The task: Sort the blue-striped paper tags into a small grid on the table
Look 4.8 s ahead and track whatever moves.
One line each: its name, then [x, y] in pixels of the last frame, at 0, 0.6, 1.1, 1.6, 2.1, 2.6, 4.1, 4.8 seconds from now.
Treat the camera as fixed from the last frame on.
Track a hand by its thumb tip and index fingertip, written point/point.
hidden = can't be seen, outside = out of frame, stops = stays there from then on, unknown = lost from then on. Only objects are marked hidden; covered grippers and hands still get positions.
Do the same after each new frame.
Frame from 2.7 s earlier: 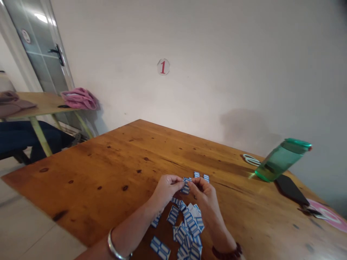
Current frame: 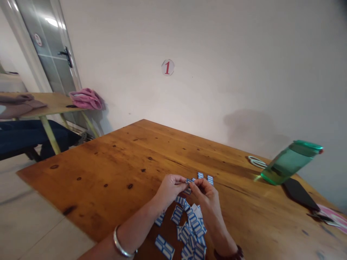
small stack of blue-striped paper tags: [188, 186] [176, 173] [167, 185] [158, 227] [167, 232] [152, 214] [137, 207] [136, 209]
pile of blue-striped paper tags: [191, 231] [191, 231] [191, 231] [184, 225] [183, 219] [182, 222] [179, 221] [181, 224]
left hand: [193, 184]/[193, 187] [179, 171]/[177, 171] [169, 184]/[170, 182] [159, 227]/[161, 222] [168, 232]/[172, 229] [155, 213]/[157, 213] [137, 206]/[136, 203] [136, 209]/[134, 205]
right hand: [191, 182]/[192, 187] [199, 220]/[195, 216] outside/[197, 257] outside/[165, 239] [176, 256]/[169, 231] outside/[185, 235] [175, 229]/[168, 212] [203, 221]/[199, 210]

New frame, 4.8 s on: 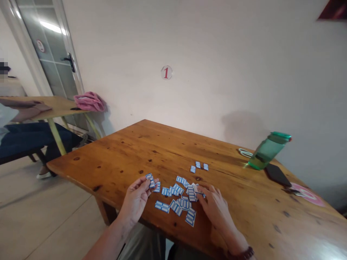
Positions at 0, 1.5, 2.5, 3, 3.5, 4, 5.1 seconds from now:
pile of blue-striped paper tags: [183, 198] [184, 199] [186, 200] [183, 201] [182, 200] [184, 201] [189, 202]
left hand: [151, 181]/[149, 179] [155, 183]/[154, 181] [156, 184]/[155, 181] stops
right hand: [200, 193]/[197, 188] [206, 200]/[196, 198] [216, 215]/[207, 205] [201, 206]/[182, 198] [195, 192]/[187, 193] [198, 207]/[191, 199] [205, 194]/[208, 206]

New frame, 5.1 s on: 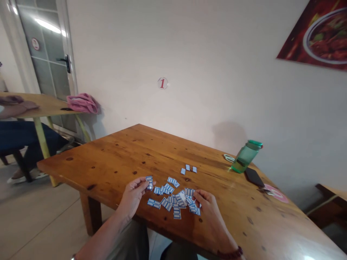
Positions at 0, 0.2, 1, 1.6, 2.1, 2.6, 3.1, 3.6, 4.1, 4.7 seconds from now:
small stack of blue-striped paper tags: [150, 183] [150, 181] [178, 215] [178, 219] [178, 216] [183, 231] [185, 236] [181, 232] stops
blue-striped paper tag: [189, 193] [189, 192] [187, 210] [186, 220] hidden hidden hidden hidden hidden hidden
left hand: [151, 182]/[150, 181] [152, 180]/[152, 179] [183, 213]/[181, 218] [184, 220]/[180, 223] [184, 216]/[177, 221] [187, 227]/[180, 234] [184, 228]/[180, 235] [183, 225]/[181, 236] [180, 226]/[180, 237] [181, 228]/[180, 242]
right hand: [192, 190]/[195, 201] [194, 192]/[196, 200] [185, 211]/[184, 220] [182, 218]/[184, 229] unknown

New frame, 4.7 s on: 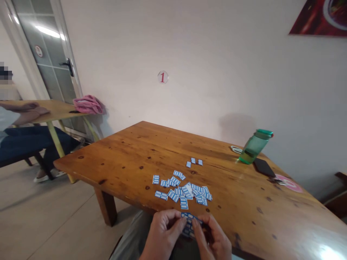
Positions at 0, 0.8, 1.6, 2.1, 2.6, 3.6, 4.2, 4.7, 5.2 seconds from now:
small stack of blue-striped paper tags: [188, 224] [188, 231] [180, 233] [177, 234] [168, 228] [157, 228] stops
left hand: [188, 217]/[188, 231] [190, 228]/[192, 237] [185, 230]/[192, 243] [180, 229]/[185, 232] [170, 221]/[173, 229] [159, 220]/[158, 227] stops
right hand: [193, 219]/[193, 227] [190, 224]/[185, 219] unknown

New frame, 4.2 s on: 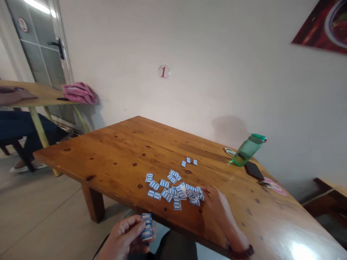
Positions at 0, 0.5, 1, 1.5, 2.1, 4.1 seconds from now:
small stack of blue-striped paper tags: [147, 227] [148, 227] [148, 228] [148, 229] [148, 229] [150, 234]
blue-striped paper tag: hidden hidden [190, 187] [190, 185] [195, 182] [179, 166]
left hand: [150, 221]/[148, 226] [151, 222]/[149, 225] [151, 223]/[149, 227] [151, 224]/[149, 228] [151, 223]/[149, 228] [152, 227]/[150, 235]
right hand: [203, 191]/[198, 190] [192, 193]/[188, 191] [193, 191]/[189, 185] [195, 187]/[194, 187] [196, 184]/[196, 189] [179, 169]/[178, 168]

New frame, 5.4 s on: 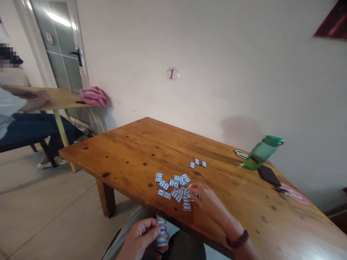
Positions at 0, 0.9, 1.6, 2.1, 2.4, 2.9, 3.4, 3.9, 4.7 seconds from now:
small stack of blue-striped paper tags: [162, 232] [163, 232] [178, 226] [187, 227] [186, 224] [187, 220] [185, 217] [188, 219] [212, 215]
blue-striped paper tag: hidden hidden [196, 215] [186, 218] [185, 219] hidden hidden hidden hidden
left hand: [165, 226]/[162, 233] [165, 225]/[163, 232] [182, 222]/[181, 226] [192, 219]/[191, 224] [191, 221]/[191, 223] [192, 221]/[191, 222] [189, 217]/[190, 219] [192, 220]/[192, 218] [195, 230]/[200, 206]
right hand: [192, 194]/[186, 193] [204, 205]/[195, 202] [202, 234]/[198, 215] [200, 236]/[192, 222] [198, 238]/[191, 225] [194, 231]/[184, 228] [195, 241]/[181, 229] [194, 225]/[187, 222] [211, 217]/[211, 221]

